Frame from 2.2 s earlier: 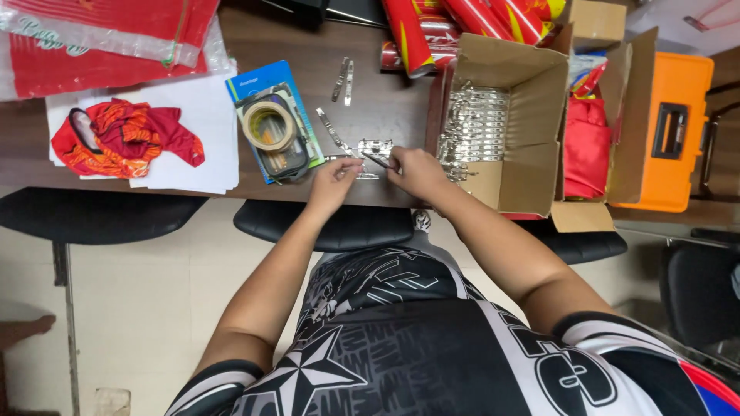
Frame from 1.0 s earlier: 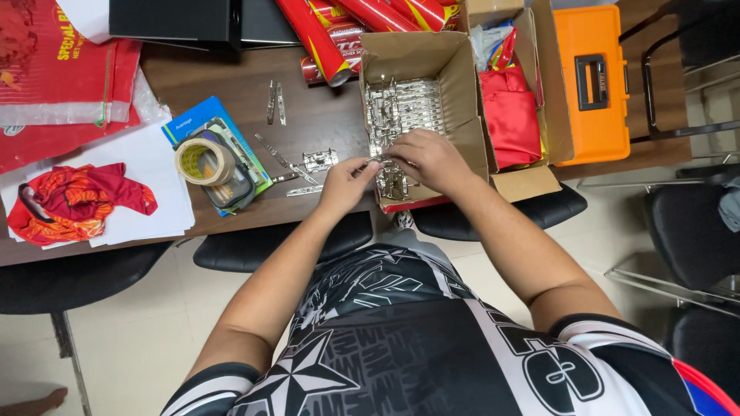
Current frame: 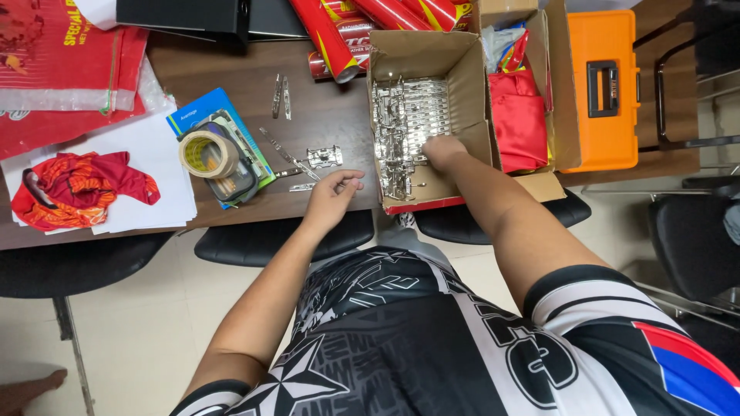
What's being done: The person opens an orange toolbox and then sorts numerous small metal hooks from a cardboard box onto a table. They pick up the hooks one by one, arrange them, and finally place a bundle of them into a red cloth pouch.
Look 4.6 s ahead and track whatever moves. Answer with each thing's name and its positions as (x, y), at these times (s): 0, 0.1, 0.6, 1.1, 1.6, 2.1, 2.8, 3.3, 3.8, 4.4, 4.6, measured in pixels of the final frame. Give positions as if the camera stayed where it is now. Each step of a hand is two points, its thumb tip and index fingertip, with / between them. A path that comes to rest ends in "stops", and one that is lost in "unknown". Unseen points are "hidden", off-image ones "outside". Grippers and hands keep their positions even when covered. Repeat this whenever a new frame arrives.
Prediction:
flat metal strip: (302, 187) (302, 187) (302, 187) (302, 187) (302, 187) (283, 164) (358, 155) hidden hidden hidden hidden
left hand: (357, 182)/(362, 175) (356, 182)/(361, 175) (353, 184)/(358, 177) (321, 182)/(326, 174) (290, 187)/(295, 180) (294, 182)/(301, 177) (360, 154)/(364, 157) (367, 176)/(373, 173) (353, 182)/(358, 176) stops
right hand: (434, 153)/(431, 152) (435, 153)/(431, 153) (440, 150)/(437, 151) (444, 141)/(444, 137) (338, 178)/(336, 175) (332, 174)/(337, 171) (388, 154)/(384, 141) (439, 151)/(434, 149) (441, 152)/(438, 151) stops

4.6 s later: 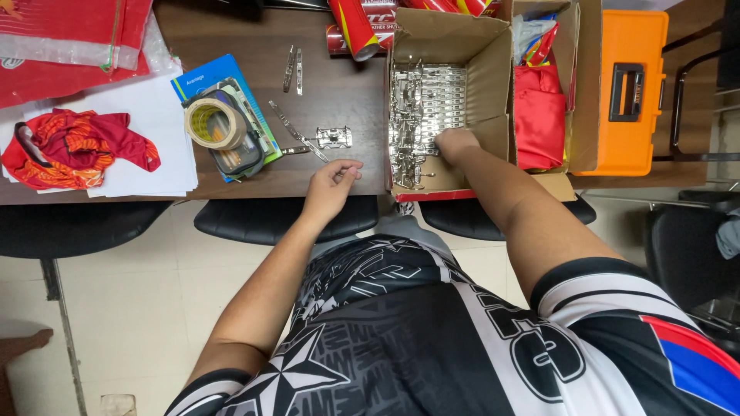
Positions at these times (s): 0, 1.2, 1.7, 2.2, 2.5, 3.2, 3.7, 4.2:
flat metal strip: (296, 150) (296, 150) (307, 149) (315, 148) (314, 166) (304, 179) stops
flat metal strip: (280, 114) (280, 114) (280, 114) (280, 114) (280, 114) (291, 107) (299, 167) (304, 174)
left hand: (355, 170)/(360, 165) (302, 177)/(308, 171) (288, 183)/(294, 177) (318, 166)/(322, 166) (323, 164)/(328, 169) (310, 167)/(316, 170) (317, 162)/(321, 159) (315, 170)/(317, 165)
right hand: (447, 146)/(442, 146) (356, 132)/(357, 127) (333, 142)/(331, 141) (337, 158)/(336, 154) (325, 180)/(330, 171) (323, 125)/(330, 123) (328, 180)/(335, 175) (350, 157)/(357, 154)

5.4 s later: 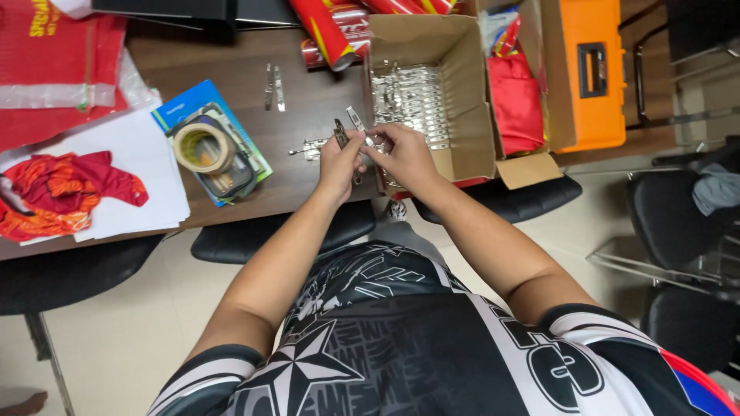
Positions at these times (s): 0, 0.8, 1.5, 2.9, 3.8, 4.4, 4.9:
flat metal strip: (342, 136) (365, 149) (368, 150) (367, 149) (361, 128) (356, 133) (360, 135)
left hand: (360, 134)/(363, 136) (384, 159)/(375, 154) (387, 157)/(378, 153) (384, 159)/(376, 155) (371, 135)/(376, 130) (375, 143)/(373, 138) (377, 142)/(376, 139)
right hand: (366, 149)/(372, 131) (439, 136)/(437, 135) (442, 142)/(436, 140) (436, 136)/(434, 136) (395, 122)/(396, 123) (421, 113)/(416, 93) (409, 139)/(404, 136)

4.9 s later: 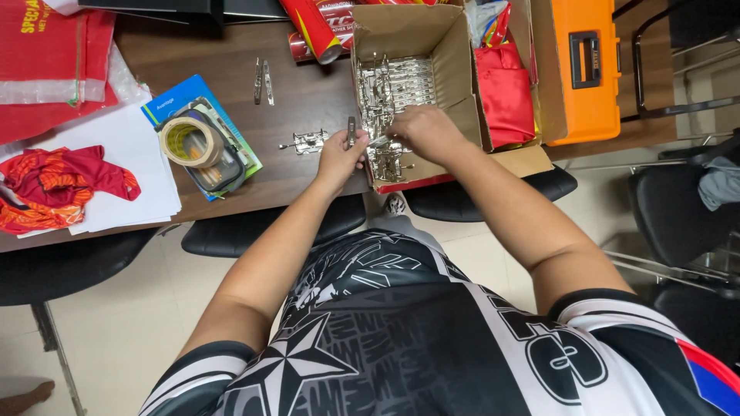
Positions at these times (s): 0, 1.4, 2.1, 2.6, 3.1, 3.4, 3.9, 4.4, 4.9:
flat metal strip: (350, 133) (361, 152) (380, 130) (378, 129) hidden hidden hidden hidden hidden
left hand: (368, 141)/(367, 137) (377, 165)/(370, 155) (377, 127)/(378, 119) (364, 121)/(375, 118) (373, 159)/(364, 145) stops
right hand: (397, 138)/(392, 134) (429, 148)/(425, 149) (388, 131)/(384, 132) (393, 136)/(387, 124) (433, 140)/(431, 139) (428, 153)/(424, 152) (420, 152)/(418, 151) (427, 152)/(422, 151) (427, 152)/(423, 149)

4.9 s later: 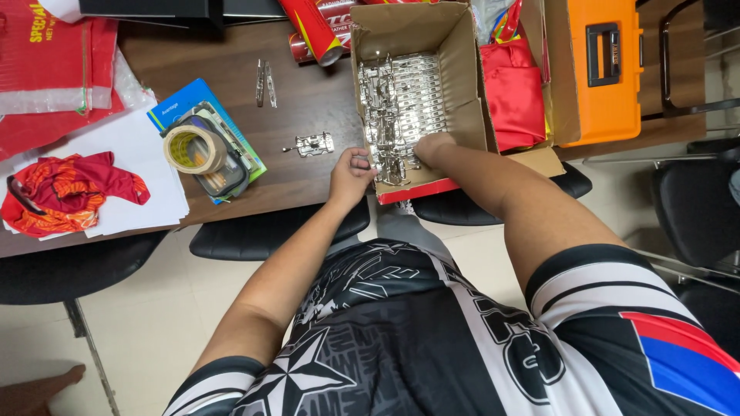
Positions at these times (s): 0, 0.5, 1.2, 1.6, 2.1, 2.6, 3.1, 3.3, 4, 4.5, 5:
flat metal strip: (271, 84) (271, 84) (297, 69) (297, 60) (287, 71) (322, 104) (400, 119) (408, 107) hidden hidden hidden
flat metal strip: (260, 83) (260, 83) (260, 83) (253, 49) (247, 63) (269, 116) (386, 133) stops
left hand: (376, 172)/(367, 155) (355, 175)/(348, 160) (290, 176)/(284, 162) (280, 181)/(276, 169) (293, 169)/(290, 156) (325, 131)/(325, 118) (394, 144)/(392, 128) (391, 140)/(391, 132) (387, 151)/(386, 142) stops
right hand: (430, 159)/(426, 156) (423, 148)/(426, 145) (299, 89)/(309, 83) (294, 80)/(307, 78) (294, 87)/(305, 85) (327, 123)/(326, 125) (402, 136)/(398, 135) (417, 131)/(413, 126) (441, 161)/(440, 157) stops

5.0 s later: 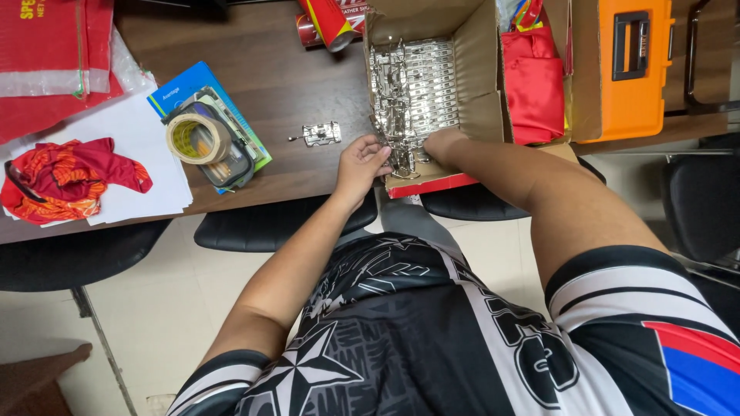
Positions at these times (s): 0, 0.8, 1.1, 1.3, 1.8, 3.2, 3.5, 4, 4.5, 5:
metal lever arch binder mechanism: (321, 134) (321, 134) (321, 134) (321, 134) (321, 134) (321, 134) (321, 134) (321, 134) (335, 137) (324, 162)
left hand: (388, 149)/(385, 139) (393, 147)/(391, 135) (393, 146)/(391, 134) (394, 148)/(392, 136) (392, 149)/(388, 139) (372, 158)/(371, 147) (371, 159)/(369, 148) (353, 159)/(352, 148) (328, 141)/(320, 140) (319, 161)/(316, 162)
right hand: (442, 157)/(437, 154) (411, 134)/(418, 131) (444, 153)/(440, 150) (449, 156)/(445, 154) (403, 138)/(399, 133) (446, 161)/(443, 160) (447, 160)/(444, 157) (451, 162)/(447, 155) (432, 132)/(444, 127) (340, 169)/(353, 136)

